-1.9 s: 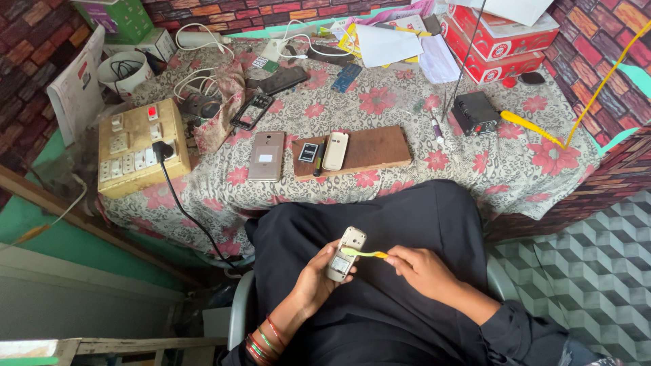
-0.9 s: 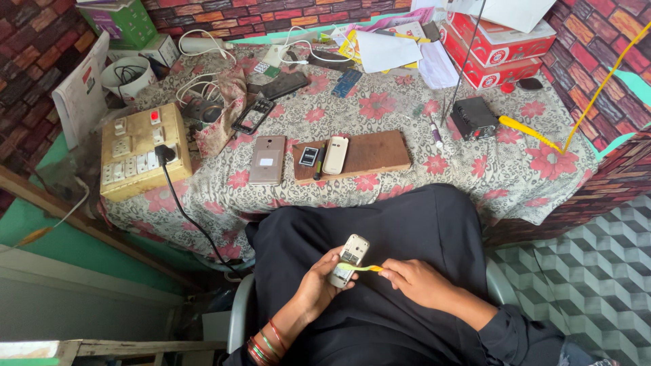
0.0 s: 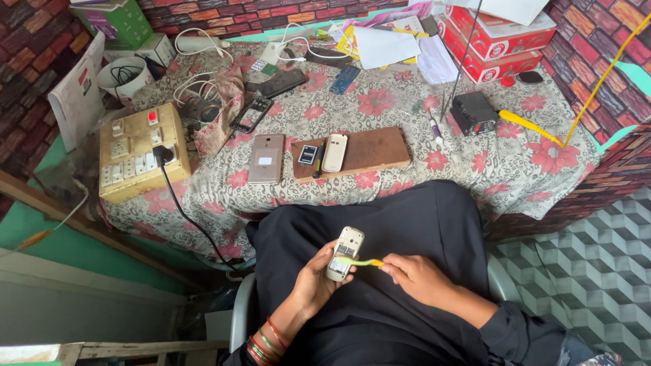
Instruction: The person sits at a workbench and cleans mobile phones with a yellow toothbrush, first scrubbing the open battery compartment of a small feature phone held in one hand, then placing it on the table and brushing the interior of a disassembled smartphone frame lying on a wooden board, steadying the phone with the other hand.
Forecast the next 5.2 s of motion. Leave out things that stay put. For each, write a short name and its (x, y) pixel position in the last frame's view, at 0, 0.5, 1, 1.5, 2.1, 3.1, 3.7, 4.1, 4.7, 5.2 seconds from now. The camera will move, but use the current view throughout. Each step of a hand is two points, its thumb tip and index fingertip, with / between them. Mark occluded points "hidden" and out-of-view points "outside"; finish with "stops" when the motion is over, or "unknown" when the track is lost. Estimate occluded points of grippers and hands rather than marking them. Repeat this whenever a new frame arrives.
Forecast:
yellow toothbrush: (368, 262) (369, 264) (370, 265) (372, 261) (366, 270) (370, 265) (370, 267) (370, 269) (369, 270) (370, 276)
left hand: (329, 249)/(347, 239) (332, 249)/(348, 240) (330, 248)/(350, 242) (330, 249)/(349, 242) (328, 245)/(349, 242) (329, 244)/(351, 241) (330, 247)/(352, 244) (332, 247)/(353, 244) (332, 247)/(353, 244) (338, 252)/(359, 250)
right hand: (385, 266)/(386, 268) (385, 268)/(385, 269) (385, 269)/(386, 270) (387, 266)/(388, 268) (382, 273)/(381, 273) (384, 270)/(385, 271) (385, 271)/(385, 272) (384, 272)/(384, 273) (383, 273)/(383, 275) (384, 278)/(387, 282)

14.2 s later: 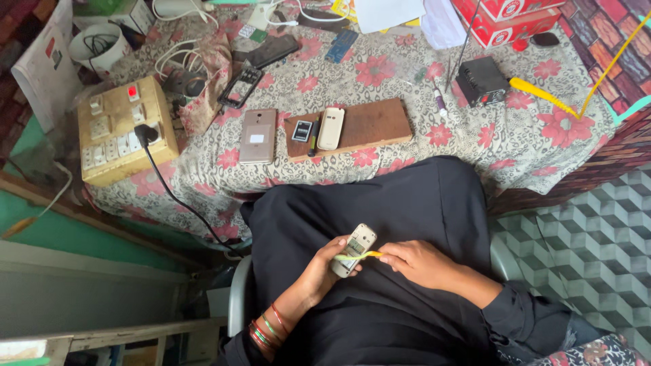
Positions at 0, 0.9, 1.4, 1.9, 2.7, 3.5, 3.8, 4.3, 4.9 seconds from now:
small white feature phone with open back: (353, 250) (351, 240) (351, 240) (351, 239) (351, 241) (349, 243) (347, 240) stops
yellow toothbrush: (368, 254) (367, 247) (366, 248) (368, 243) (369, 246) (365, 250) (371, 240) (372, 242) (369, 246)
left hand: (342, 240)/(358, 239) (330, 231)/(354, 229) (330, 230)/(355, 228) (331, 230)/(354, 226) (332, 232)/(354, 230) (329, 234)/(352, 232) (327, 231)/(350, 227) stops

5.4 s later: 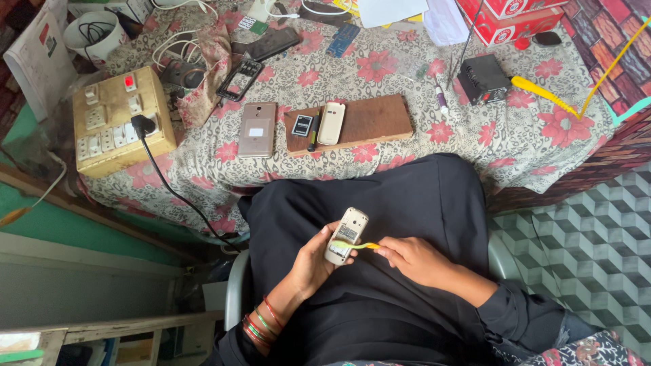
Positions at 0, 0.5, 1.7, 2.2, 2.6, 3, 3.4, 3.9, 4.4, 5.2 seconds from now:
yellow toothbrush: (366, 245) (365, 252) (365, 252) (365, 252) (366, 252) (368, 252) (371, 251) (372, 244) (386, 227) (366, 250)
left hand: (326, 226)/(351, 223) (327, 228)/(352, 224) (328, 228)/(351, 226) (328, 228)/(351, 225) (329, 228)/(352, 225) (337, 233)/(355, 229) stops
right hand: (380, 249)/(382, 252) (378, 255)/(382, 258) (379, 257)/(380, 256) (379, 256)/(380, 256) (379, 256)/(380, 257) (381, 257)/(381, 256) (387, 255)/(388, 256) (387, 249)/(387, 250) (403, 235)/(399, 233) (381, 255)/(379, 254)

